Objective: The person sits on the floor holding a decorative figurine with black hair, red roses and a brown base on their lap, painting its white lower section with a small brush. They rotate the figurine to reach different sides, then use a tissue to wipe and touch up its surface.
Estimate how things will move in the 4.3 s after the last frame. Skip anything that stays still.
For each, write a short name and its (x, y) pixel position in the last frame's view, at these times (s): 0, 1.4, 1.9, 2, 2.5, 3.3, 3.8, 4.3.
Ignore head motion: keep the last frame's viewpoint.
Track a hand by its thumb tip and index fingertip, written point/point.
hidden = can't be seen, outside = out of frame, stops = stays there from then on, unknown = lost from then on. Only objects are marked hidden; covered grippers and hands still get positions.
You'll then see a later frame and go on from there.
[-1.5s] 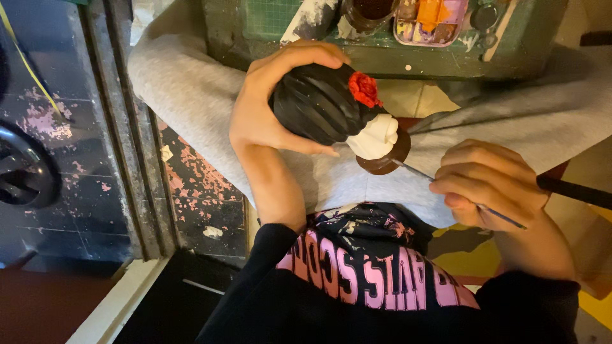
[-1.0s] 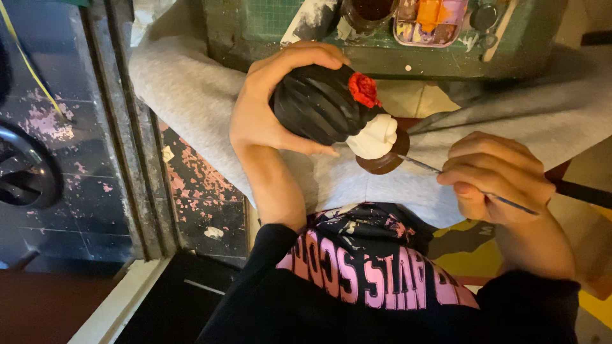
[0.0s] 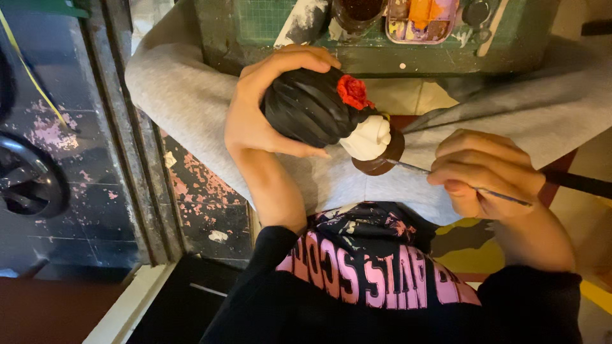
figurine with black hair, red roses and brown base: (332, 118) (337, 112) (337, 111) (337, 110) (333, 87) (325, 69) stops
thin blue paintbrush: (459, 183) (429, 211) (425, 209) (426, 210) (466, 195) (458, 153) stops
left hand: (325, 152)/(321, 65) (330, 148)/(322, 59) (331, 146)/(321, 59) (332, 145)/(322, 60) (334, 116)/(299, 33) (327, 82)/(275, 22) stops
right hand: (444, 176)/(440, 169) (408, 223)/(415, 192) (403, 217)/(413, 190) (402, 216)/(413, 192) (458, 209)/(450, 187) (452, 146)/(444, 135) (445, 143)/(441, 133) (446, 143)/(443, 130)

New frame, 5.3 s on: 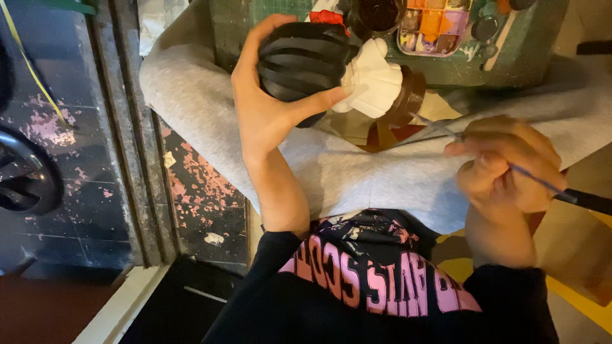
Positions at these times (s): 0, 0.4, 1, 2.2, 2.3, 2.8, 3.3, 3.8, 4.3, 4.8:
thin blue paintbrush: (492, 158) (485, 145) (480, 146) (473, 145) (473, 147) (472, 144) (457, 153) (443, 155) (441, 154) (493, 148)
right hand: (485, 147)/(469, 139) (478, 134)/(462, 131) (476, 135)/(466, 125) (466, 131)/(455, 130) (466, 135)/(457, 134) (464, 131)/(451, 135) (451, 139)/(445, 136) (432, 144)/(435, 140) (431, 142)/(433, 140) (514, 155)/(492, 141)

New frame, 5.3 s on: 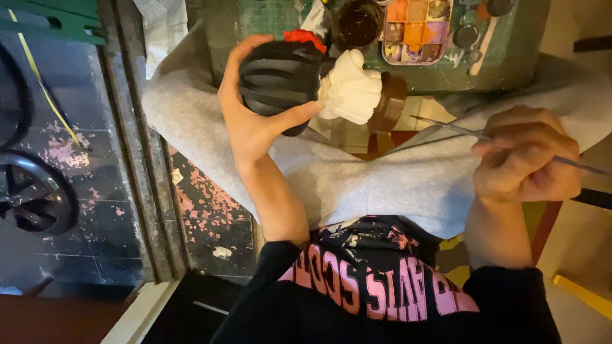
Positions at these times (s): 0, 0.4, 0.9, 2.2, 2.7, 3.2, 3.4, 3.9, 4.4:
figurine with black hair, red roses and brown base: (319, 85) (318, 86) (322, 85) (369, 148) (372, 161) (377, 136) (387, 130) (414, 136) (424, 131)
thin blue paintbrush: (507, 143) (493, 145) hidden (476, 66) (470, 77) (463, 113) (461, 123) hidden hidden
left hand: (315, 106)/(270, 45) (312, 107)/(268, 45) (318, 112)/(270, 46) (353, 179)/(330, 135) (377, 191)/(387, 202) (365, 185)/(374, 206) (370, 183)/(382, 204) (382, 200)/(394, 218) (378, 206)/(384, 235)
right hand: (526, 149)/(495, 135) (511, 147)/(487, 134) (565, 150)/(544, 137) (394, 164)/(440, 73) (405, 161)/(443, 77) (479, 163)/(523, 112) (461, 149)/(452, 100) (462, 156)/(438, 113) (450, 161)/(443, 104)

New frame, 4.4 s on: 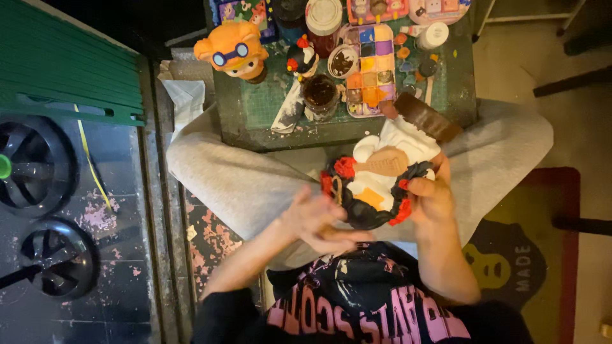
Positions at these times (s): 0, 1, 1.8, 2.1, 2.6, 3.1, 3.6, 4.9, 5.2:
figurine with black hair, red roses and brown base: (388, 164) (397, 167) (364, 144) (362, 146) (367, 146) (365, 154) (365, 162) (358, 159) (359, 158)
thin blue paintbrush: hidden hidden (433, 155) (436, 138) (434, 142) (448, 144) (461, 149) (416, 135) (415, 134)
left hand: (361, 233)/(357, 248) (393, 230)/(369, 138) (366, 197)/(339, 125) (374, 196)/(349, 135) (376, 198)/(348, 140) (358, 207)/(357, 157) (360, 222)/(354, 159) (363, 220)/(338, 152) (363, 220)/(338, 153)
right hand: (411, 185)/(401, 143) (423, 176)/(422, 82) (416, 184)/(453, 121) (400, 190)/(445, 128) (416, 184)/(450, 124) (426, 197)/(463, 124) (421, 208)/(475, 140) (370, 192)/(423, 111) (370, 192)/(421, 110)

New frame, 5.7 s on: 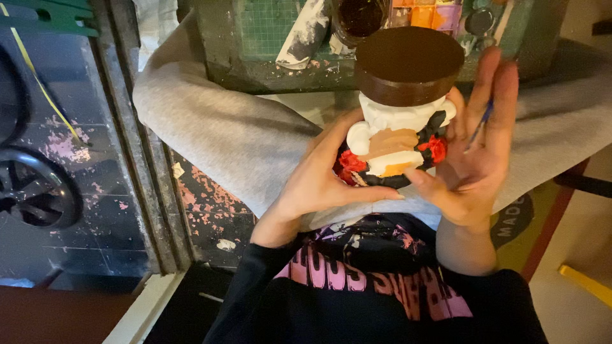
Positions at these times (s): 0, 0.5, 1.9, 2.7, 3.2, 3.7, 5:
figurine with black hair, red roses and brown base: (400, 118) (399, 117) (298, 97) (314, 90) (315, 85) (313, 85) (305, 80)
thin blue paintbrush: (491, 103) (494, 103) (471, 94) outside outside outside hidden
left hand: (393, 197)/(371, 107) (392, 196)/(371, 106) (319, 169)/(285, 88) (333, 151)/(304, 77) (334, 145)/(303, 73) (333, 143)/(305, 71) (332, 141)/(292, 70)
right hand: (409, 170)/(512, 69) (410, 171)/(512, 67) (485, 104)/(471, 84) outside outside outside outside

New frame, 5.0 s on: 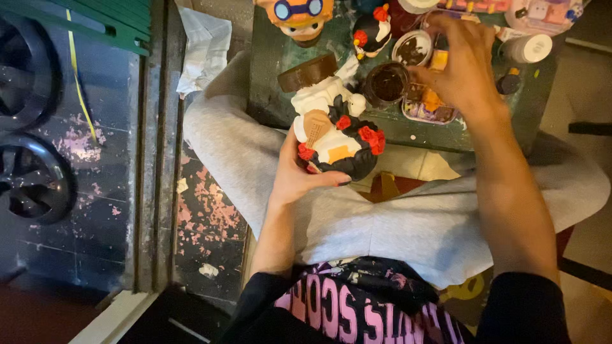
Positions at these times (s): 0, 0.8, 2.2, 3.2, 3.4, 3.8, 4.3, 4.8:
white jar lid: (413, 49) (427, 75) (390, 85) (403, 79) (398, 78) (390, 72) (388, 68) (379, 64)
left hand: (345, 179)/(321, 114) (358, 177)/(334, 115) (349, 173)/(325, 115) (352, 179)/(328, 118) (346, 183)/(323, 115) (341, 190)/(321, 118) (342, 192)/(324, 120) (338, 186)/(318, 118)
right hand: (417, 70)/(434, 23) (429, 106)/(434, 42) (385, 108)/(388, 62) (379, 89)/(410, 54) (381, 86)/(414, 45) (365, 72)/(418, 41) (364, 68)/(411, 37) (355, 67)/(404, 34)

